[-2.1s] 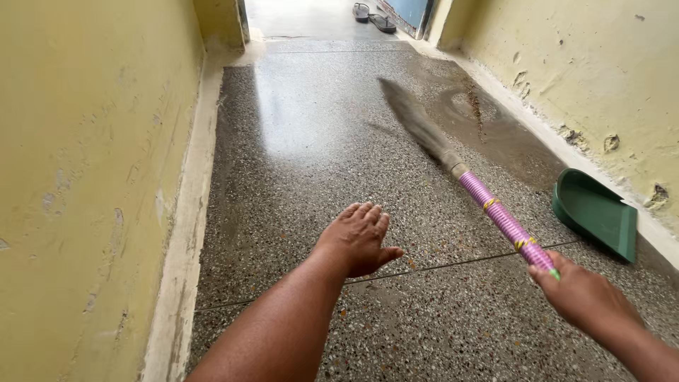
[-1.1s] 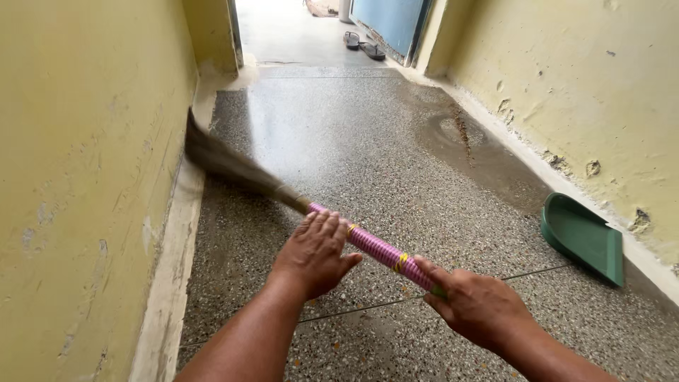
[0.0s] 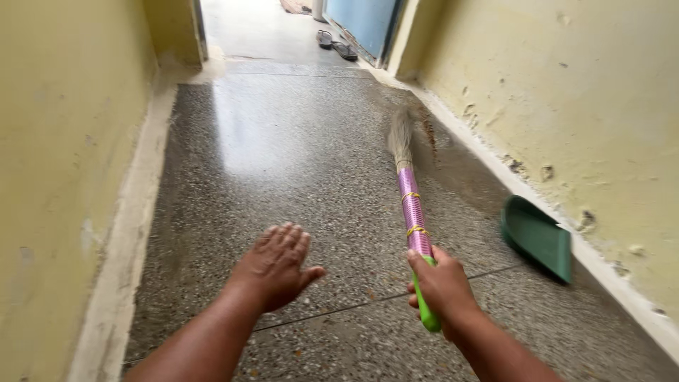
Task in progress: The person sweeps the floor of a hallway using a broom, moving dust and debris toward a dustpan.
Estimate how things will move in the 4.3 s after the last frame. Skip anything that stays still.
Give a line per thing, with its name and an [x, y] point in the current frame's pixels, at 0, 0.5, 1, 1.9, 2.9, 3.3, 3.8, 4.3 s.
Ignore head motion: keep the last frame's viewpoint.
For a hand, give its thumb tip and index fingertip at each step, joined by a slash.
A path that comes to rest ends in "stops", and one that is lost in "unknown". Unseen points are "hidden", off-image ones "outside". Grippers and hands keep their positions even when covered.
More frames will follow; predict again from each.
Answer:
grass broom with pink and green handle: [407, 183] [323, 189] [381, 178] [378, 190] [451, 210] [443, 191] [354, 221] [425, 227]
left hand: [319, 265]/[301, 229] [333, 275]/[315, 235] [334, 278]/[317, 238] [339, 280]/[321, 239] [359, 296]/[345, 250] [356, 298]/[342, 253] stops
right hand: [410, 251]/[419, 250] [385, 276]/[385, 246] [401, 237]/[412, 220] [382, 291]/[405, 270] [489, 294]/[503, 264] [463, 284]/[483, 258] [427, 335]/[428, 296] [498, 349]/[504, 311]

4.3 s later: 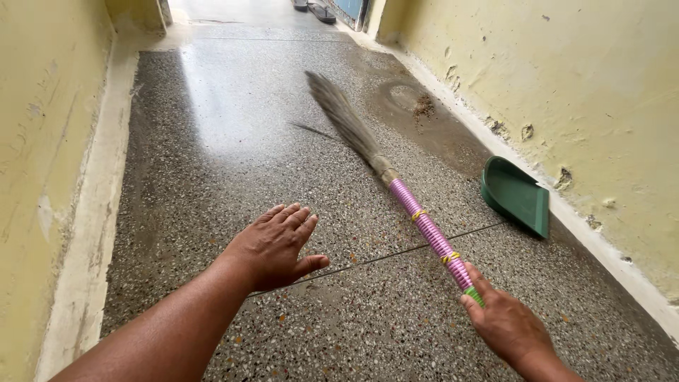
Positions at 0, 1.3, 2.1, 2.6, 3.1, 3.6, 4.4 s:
grass broom with pink and green handle: [399, 189] [372, 199] [401, 200] [418, 190] [339, 206] [374, 193] [399, 194]
right hand: [466, 300]/[473, 266] [454, 300]/[463, 298] [472, 285]/[489, 299] [487, 279]/[505, 305] [433, 289]/[453, 297] [447, 277]/[469, 287] [461, 281]/[478, 303]

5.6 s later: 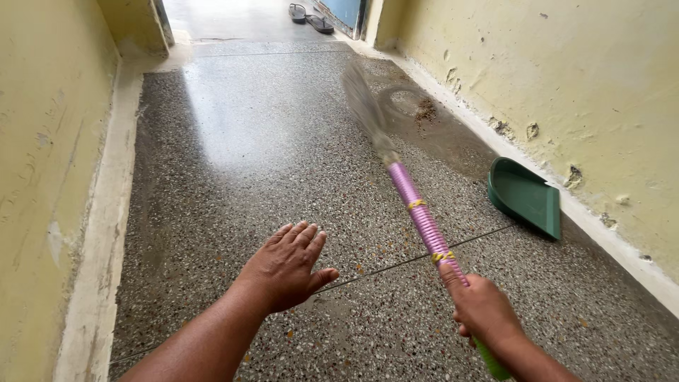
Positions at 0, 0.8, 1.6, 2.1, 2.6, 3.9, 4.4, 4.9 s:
grass broom with pink and green handle: [400, 178] [362, 200] [422, 192] [314, 217] [362, 200] [320, 208] [347, 205] [388, 205]
right hand: [446, 267]/[455, 301] [436, 284]/[456, 290] [470, 275]/[480, 313] [407, 307]/[429, 321] [430, 281]/[454, 297] [389, 306]/[408, 315] [416, 295]/[435, 294] [447, 295]/[466, 310]

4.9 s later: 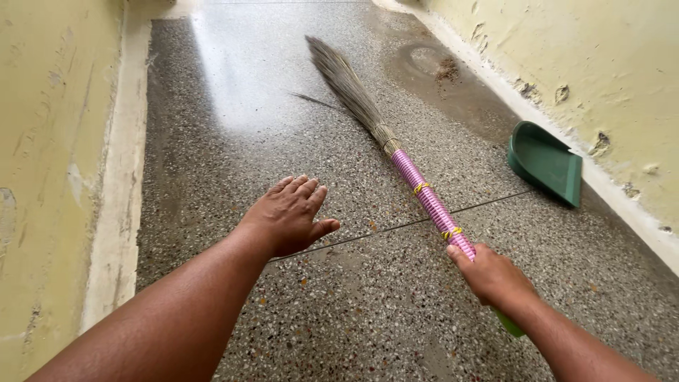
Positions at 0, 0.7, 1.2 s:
grass broom with pink and green handle: [401, 160] [404, 145] [415, 134]
left hand: [337, 222]/[323, 185] [304, 230]/[291, 194] [349, 230]/[333, 191]
right hand: [455, 250]/[472, 266] [459, 246]/[469, 218] [499, 226]/[499, 191]

